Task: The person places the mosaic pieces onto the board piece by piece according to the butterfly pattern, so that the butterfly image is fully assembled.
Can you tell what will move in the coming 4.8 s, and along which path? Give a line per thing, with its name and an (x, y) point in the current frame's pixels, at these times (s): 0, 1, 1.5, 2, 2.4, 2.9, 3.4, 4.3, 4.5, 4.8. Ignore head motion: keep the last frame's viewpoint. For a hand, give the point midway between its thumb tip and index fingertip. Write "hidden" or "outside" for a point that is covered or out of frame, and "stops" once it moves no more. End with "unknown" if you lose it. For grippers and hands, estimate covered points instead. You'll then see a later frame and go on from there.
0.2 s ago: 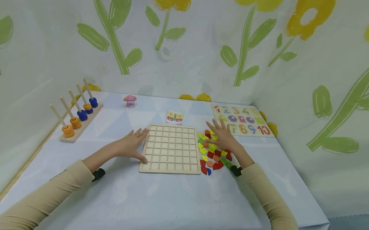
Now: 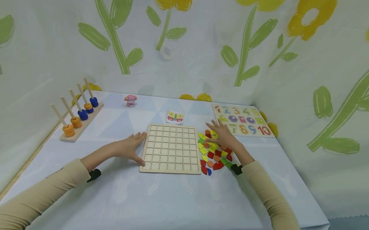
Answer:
yellow rounded mosaic piece: (201, 135) (201, 134) (179, 129) (155, 133) stops
right hand: (205, 133) (198, 134) (178, 127) (155, 129) (151, 132) (156, 132) (184, 132) (204, 152) stops

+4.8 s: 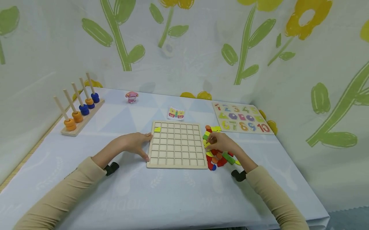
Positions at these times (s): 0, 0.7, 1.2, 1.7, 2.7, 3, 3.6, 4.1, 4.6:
yellow square mosaic piece: (208, 146) (182, 131) (168, 130) (164, 129) stops
right hand: (206, 146) (180, 129) (167, 128) (163, 128) (185, 128) (197, 136) (205, 145) stops

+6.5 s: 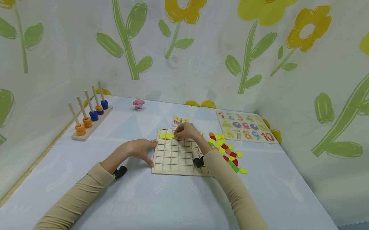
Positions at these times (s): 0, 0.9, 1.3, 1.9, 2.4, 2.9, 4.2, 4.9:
orange round mosaic piece: (212, 135) (212, 135) (212, 135) (212, 135) (212, 135) (210, 135) (192, 135) (183, 137)
right hand: (173, 136) (174, 137) (174, 137) (191, 135) (206, 134) (209, 134) (190, 134) (181, 137)

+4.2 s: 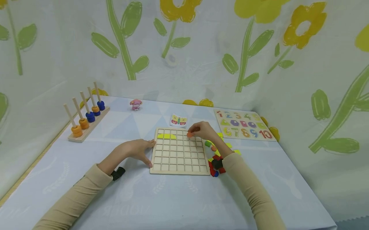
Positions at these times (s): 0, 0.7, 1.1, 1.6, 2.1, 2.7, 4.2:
orange round mosaic piece: (190, 135) (180, 137) stops
yellow curved mosaic piece: (211, 160) (211, 160) (211, 160) (211, 160) (211, 160) (211, 160) (193, 139)
right hand: (188, 134) (179, 136) (179, 136) (191, 134) (204, 146) (211, 161) (192, 139)

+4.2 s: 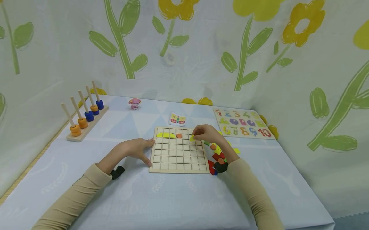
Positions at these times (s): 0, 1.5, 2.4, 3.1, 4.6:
yellow square mosaic piece: (214, 141) (214, 141) (214, 141) (213, 142) (192, 136)
right hand: (191, 138) (187, 135) (211, 142) (211, 143) (191, 135)

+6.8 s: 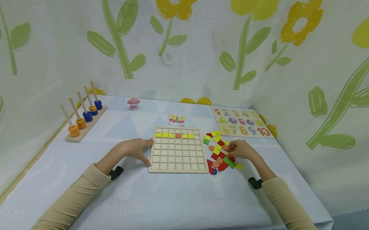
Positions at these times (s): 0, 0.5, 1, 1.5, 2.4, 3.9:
yellow rounded mosaic piece: (232, 151) (228, 153) (224, 147) (209, 138) (197, 136) (197, 136)
right hand: (226, 155) (226, 155) (222, 147) (208, 139) (195, 135) (206, 138)

